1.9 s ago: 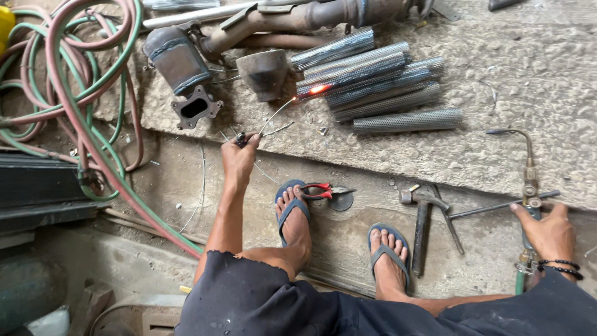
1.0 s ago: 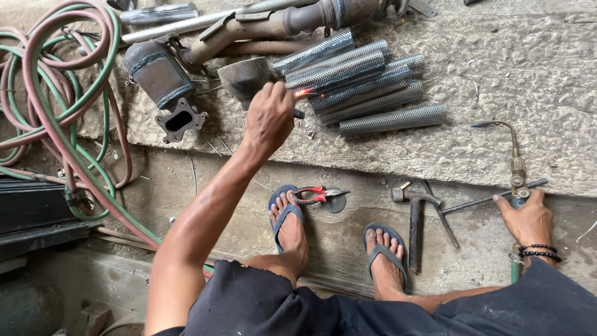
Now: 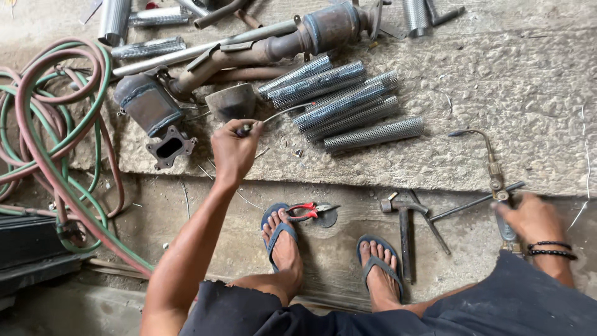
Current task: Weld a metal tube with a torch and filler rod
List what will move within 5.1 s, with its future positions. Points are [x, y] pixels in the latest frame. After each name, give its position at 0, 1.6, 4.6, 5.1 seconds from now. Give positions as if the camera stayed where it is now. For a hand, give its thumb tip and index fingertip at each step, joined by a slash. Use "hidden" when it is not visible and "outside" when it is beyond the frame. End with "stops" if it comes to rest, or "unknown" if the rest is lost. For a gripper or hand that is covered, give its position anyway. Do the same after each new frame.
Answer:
small purple lighter: [243, 130] [264, 197] [245, 234] [244, 240]
short thin filler rod: [284, 112] hidden [276, 142] [276, 142]
long perforated metal tube: [149, 48] hidden [158, 26] [251, 160]
left hand: [262, 124]/[260, 123] [270, 176]/[273, 177] [254, 231]/[248, 227] [258, 165]/[262, 147]
right hand: [490, 203]/[512, 206] [374, 261]/[381, 255] [170, 26]/[189, 22] [291, 203]/[283, 165]

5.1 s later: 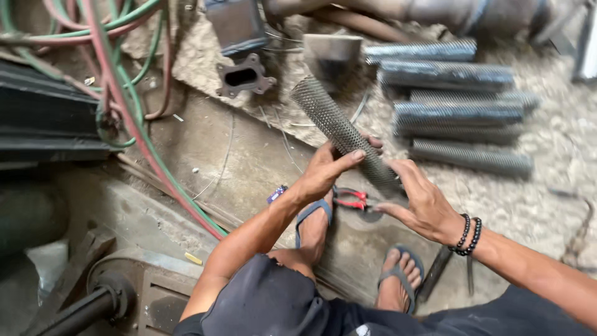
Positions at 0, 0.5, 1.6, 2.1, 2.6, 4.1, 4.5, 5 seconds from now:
hammer with dark handle: [436, 271] [436, 255] [488, 202] [466, 194] [451, 188] [439, 190] [428, 202] [435, 220]
long perforated metal tube: [347, 138] [358, 173] [381, 185] [384, 182] [386, 185] [391, 189] [385, 205] [384, 238]
left hand: [367, 155]/[370, 131] [364, 199]/[364, 179] [389, 197]/[378, 192] [385, 196]/[381, 186] [380, 199]/[378, 185] [385, 204]/[382, 187] [377, 225]/[377, 213] [381, 267]/[380, 256]
right hand: [380, 205]/[388, 161] [428, 249]/[446, 250] [505, 233]/[487, 218] [496, 236]/[468, 231] [478, 223]/[459, 232] [461, 226]/[467, 209] [445, 231]/[452, 224] [438, 241]/[442, 242]

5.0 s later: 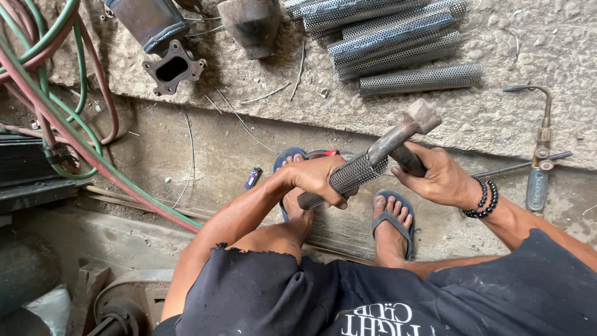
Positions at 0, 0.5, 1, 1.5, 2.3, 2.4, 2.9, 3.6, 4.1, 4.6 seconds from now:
hammer with dark handle: [407, 157] [466, 110] [434, 135] [413, 135] [420, 131] [415, 132] [407, 164] [427, 179] stops
long perforated metal tube: [343, 179] [352, 132] [340, 129] [348, 130] [336, 128] [335, 128] [304, 130] [344, 137] [353, 44] [423, 18]
left hand: [346, 208]/[343, 199] [356, 154]/[354, 133] [341, 144]/[343, 126] [348, 152]/[348, 129] [340, 138]/[337, 120] [337, 142]/[335, 124] [309, 123]/[311, 126] [358, 144]/[354, 124] [358, 69]/[362, 27] [425, 33]/outside
right hand: [396, 168]/[399, 167] [454, 137]/[447, 132] [426, 165]/[438, 140] [411, 167]/[418, 162] [409, 154]/[411, 166] [409, 155]/[414, 168] [406, 185]/[419, 189] [417, 194]/[424, 199] [423, 194]/[429, 193] [428, 188]/[437, 185]

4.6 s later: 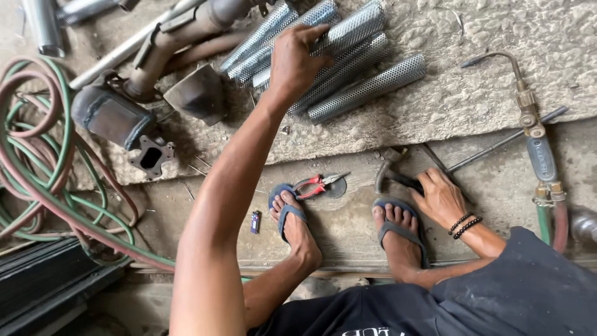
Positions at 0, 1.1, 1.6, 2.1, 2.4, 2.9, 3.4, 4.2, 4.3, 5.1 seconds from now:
brass gas welding torch: [529, 119] [529, 119] [529, 119] [529, 119] [529, 122] [534, 113] [533, 114] [501, 129] [492, 134] [428, 189]
small purple lighter: [256, 222] [256, 222] [256, 222] [256, 222] [256, 222] [256, 222] [256, 222] [256, 222] [256, 222] [250, 208]
long perforated metal tube: [326, 45] [325, 39] [328, 36] [314, 47] [314, 47] [315, 42] [319, 39] [310, 38] stops
left hand: [331, 61]/[324, 24] [314, 53]/[311, 28] [311, 52]/[308, 44] [267, 38]/[259, 40] [322, 196]/[318, 198] [286, 65]/[289, 58] [282, 64]/[289, 55] [326, 218]/[326, 217] [328, 232]/[330, 229] [250, 213]/[246, 208]
right hand: [411, 189]/[420, 183] [412, 190]/[420, 181] [412, 189]/[421, 181] [470, 149]/[482, 142] [518, 133]/[550, 118] [526, 134]/[553, 122] [526, 134]/[550, 126] unknown

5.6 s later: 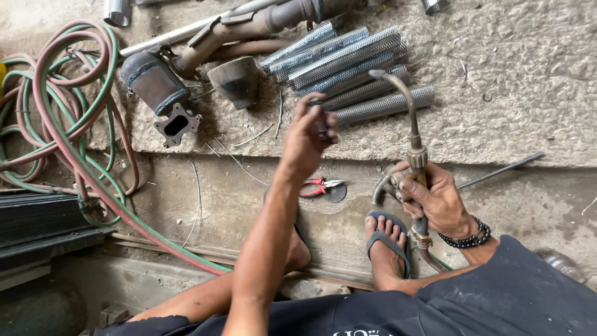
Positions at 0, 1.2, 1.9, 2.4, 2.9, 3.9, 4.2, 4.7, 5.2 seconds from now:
brass gas welding torch: [416, 177] [406, 178] [446, 162] [497, 204] [507, 141] [464, 87] stops
small purple lighter: [319, 119] [352, 109] [222, 193] [199, 188] [193, 206] [295, 66] [325, 62] [333, 62] [334, 61]
long thin filler rod: [199, 202] [199, 202] [199, 202] [191, 204] [194, 184] [368, 20] [390, 17] [401, 17] [402, 18]
left hand: [314, 105]/[321, 95] [341, 92]/[365, 107] [237, 187]/[231, 192] [207, 192]/[206, 189] [197, 213]/[192, 216] [312, 60]/[312, 57] [340, 54]/[342, 51] [348, 53]/[350, 50] [349, 53]/[351, 50]
right hand: [403, 182]/[393, 168] [392, 184]/[387, 171] [435, 182]/[437, 160] [478, 162]/[477, 161] [485, 153]/[493, 149] [473, 84]/[455, 102] [473, 84]/[457, 101] [471, 85]/[457, 103] [472, 83]/[453, 97]

